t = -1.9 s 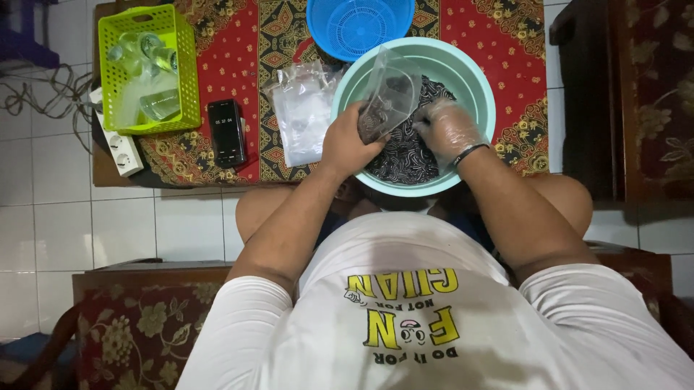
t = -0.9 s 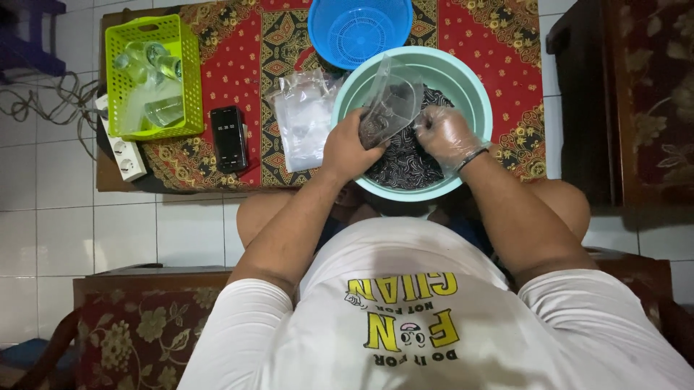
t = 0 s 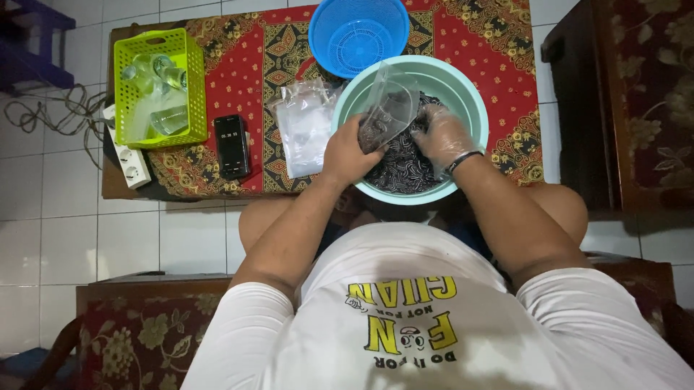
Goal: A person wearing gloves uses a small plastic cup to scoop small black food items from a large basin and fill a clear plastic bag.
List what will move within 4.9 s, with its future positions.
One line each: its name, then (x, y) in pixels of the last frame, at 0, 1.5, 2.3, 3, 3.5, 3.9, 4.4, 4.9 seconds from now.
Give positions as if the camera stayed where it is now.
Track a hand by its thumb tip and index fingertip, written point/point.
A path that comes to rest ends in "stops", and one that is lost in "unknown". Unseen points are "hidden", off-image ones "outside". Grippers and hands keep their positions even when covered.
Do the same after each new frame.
right hand: (418, 135)/(419, 118) (423, 99)/(419, 91) (403, 147)/(407, 145) (417, 118)/(419, 124) (416, 125)/(422, 115) (415, 125)/(413, 118) (421, 115)/(414, 111) (430, 78)/(435, 64)

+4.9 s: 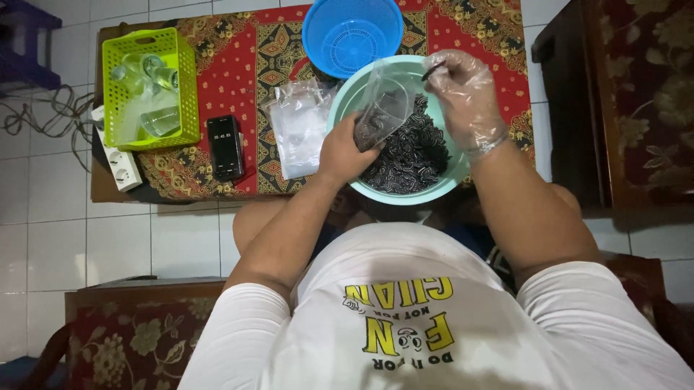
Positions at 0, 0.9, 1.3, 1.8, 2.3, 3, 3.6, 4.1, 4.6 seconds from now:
right hand: (425, 78)/(431, 64) (402, 132)/(402, 115) (408, 130)/(409, 124) (413, 118)/(412, 114) (412, 124)/(413, 115) (413, 70)/(407, 59) (419, 74)/(414, 81) (411, 123)/(405, 104) (408, 130)/(411, 127)

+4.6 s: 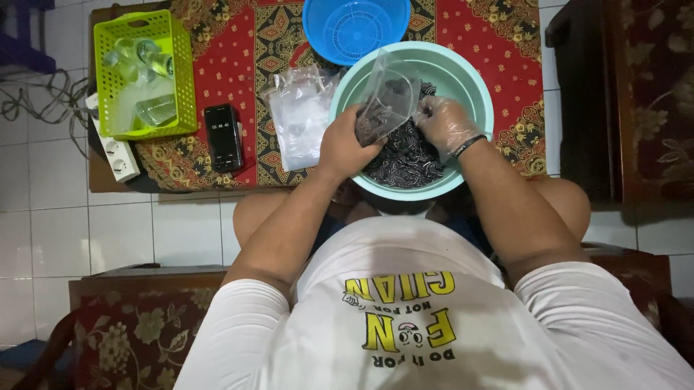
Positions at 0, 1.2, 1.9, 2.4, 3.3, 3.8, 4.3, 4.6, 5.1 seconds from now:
right hand: (413, 122)/(416, 118) (422, 54)/(411, 57) (414, 125)/(417, 113) (409, 128)/(415, 121) (412, 137)/(418, 131) (408, 137)/(416, 135) (412, 128)/(422, 129) (416, 123)/(421, 124) (416, 115)/(418, 106)

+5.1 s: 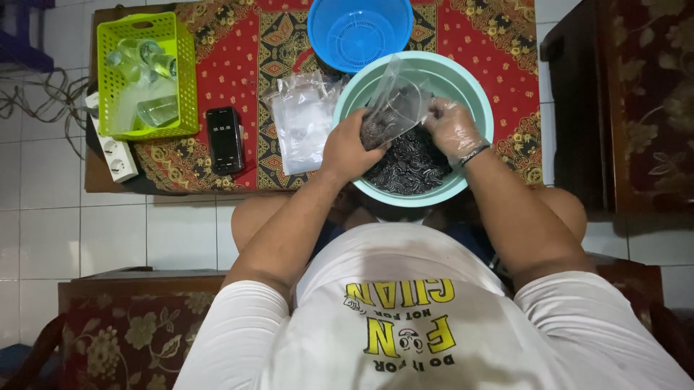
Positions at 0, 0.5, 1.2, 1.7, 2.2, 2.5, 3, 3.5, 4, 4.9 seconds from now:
right hand: (418, 122)/(420, 114) (443, 94)/(443, 94) (432, 95)/(427, 103) (417, 140)/(430, 139) (426, 127)/(432, 132) (451, 86)/(444, 92) (437, 98)/(427, 102) (427, 126)/(432, 124) (416, 134)/(426, 138) (450, 86)/(443, 79)

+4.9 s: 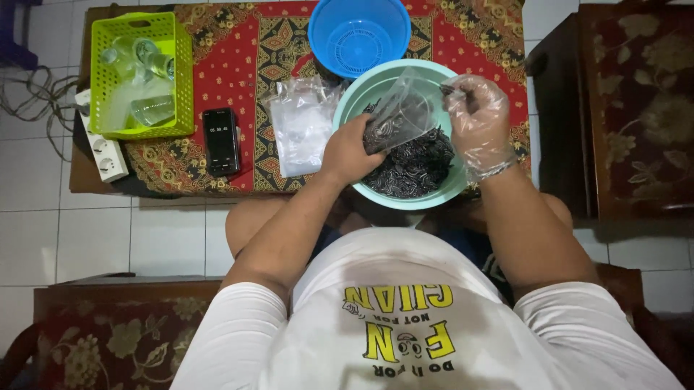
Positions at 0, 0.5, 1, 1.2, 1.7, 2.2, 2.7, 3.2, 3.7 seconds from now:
right hand: (453, 91)/(446, 84) (441, 97)/(436, 98) (436, 116)/(434, 123) (412, 140)/(424, 137) (416, 134)/(420, 135) (440, 99)/(437, 103) (439, 91)/(434, 88) (457, 78)/(442, 74) (422, 145)/(430, 144)

